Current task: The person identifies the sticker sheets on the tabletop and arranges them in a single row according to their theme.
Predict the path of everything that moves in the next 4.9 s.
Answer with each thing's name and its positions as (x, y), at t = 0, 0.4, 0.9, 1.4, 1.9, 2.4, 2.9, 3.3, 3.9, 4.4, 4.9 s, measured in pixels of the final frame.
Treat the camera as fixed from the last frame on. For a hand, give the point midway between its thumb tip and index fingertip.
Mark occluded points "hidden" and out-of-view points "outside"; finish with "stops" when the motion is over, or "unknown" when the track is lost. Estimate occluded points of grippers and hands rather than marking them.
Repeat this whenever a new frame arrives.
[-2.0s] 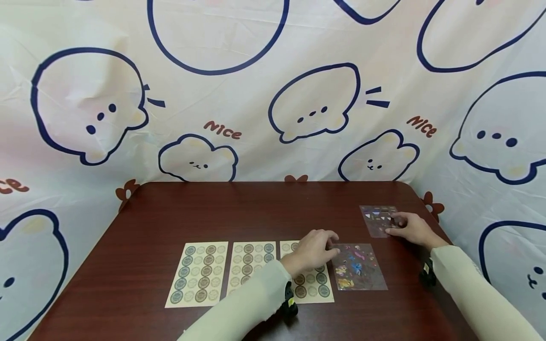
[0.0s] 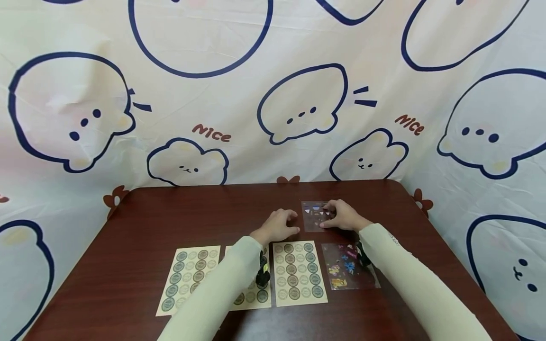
clear plastic sticker sheet with small shiny gem stickers: (317, 216) (311, 217) (305, 218) (304, 219) (303, 218) (303, 218) stops
right hand: (317, 217) (310, 217) (306, 215) (309, 218) (308, 219) (307, 217) (306, 216) stops

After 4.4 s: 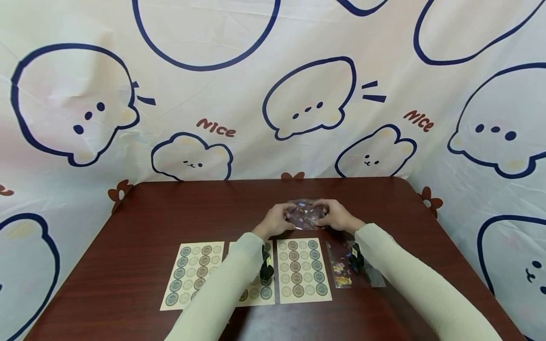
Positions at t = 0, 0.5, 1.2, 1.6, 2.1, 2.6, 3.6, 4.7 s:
clear plastic sticker sheet with small shiny gem stickers: (305, 214) (305, 212) (305, 207) (308, 206) (310, 208) (313, 209) (328, 213) (346, 224)
left hand: (291, 216) (290, 215) (287, 205) (289, 204) (292, 206) (295, 207) (311, 211) (331, 224)
right hand: (308, 214) (308, 210) (308, 204) (313, 201) (316, 201) (321, 204) (336, 209) (354, 217)

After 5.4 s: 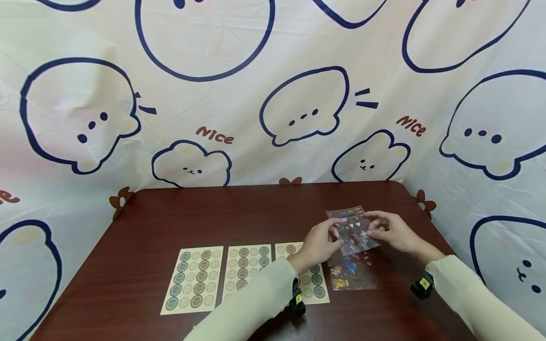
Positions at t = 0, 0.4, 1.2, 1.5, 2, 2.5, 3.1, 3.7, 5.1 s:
clear plastic sticker sheet with small shiny gem stickers: (352, 230) (357, 232) (365, 238) (368, 240) (376, 245) (383, 247) (390, 252) (393, 256) (393, 260)
left hand: (338, 231) (341, 233) (349, 239) (352, 240) (360, 246) (365, 249) (370, 252) (375, 255) (377, 265)
right hand: (360, 223) (364, 226) (372, 231) (376, 232) (384, 237) (391, 240) (396, 245) (400, 248) (401, 257)

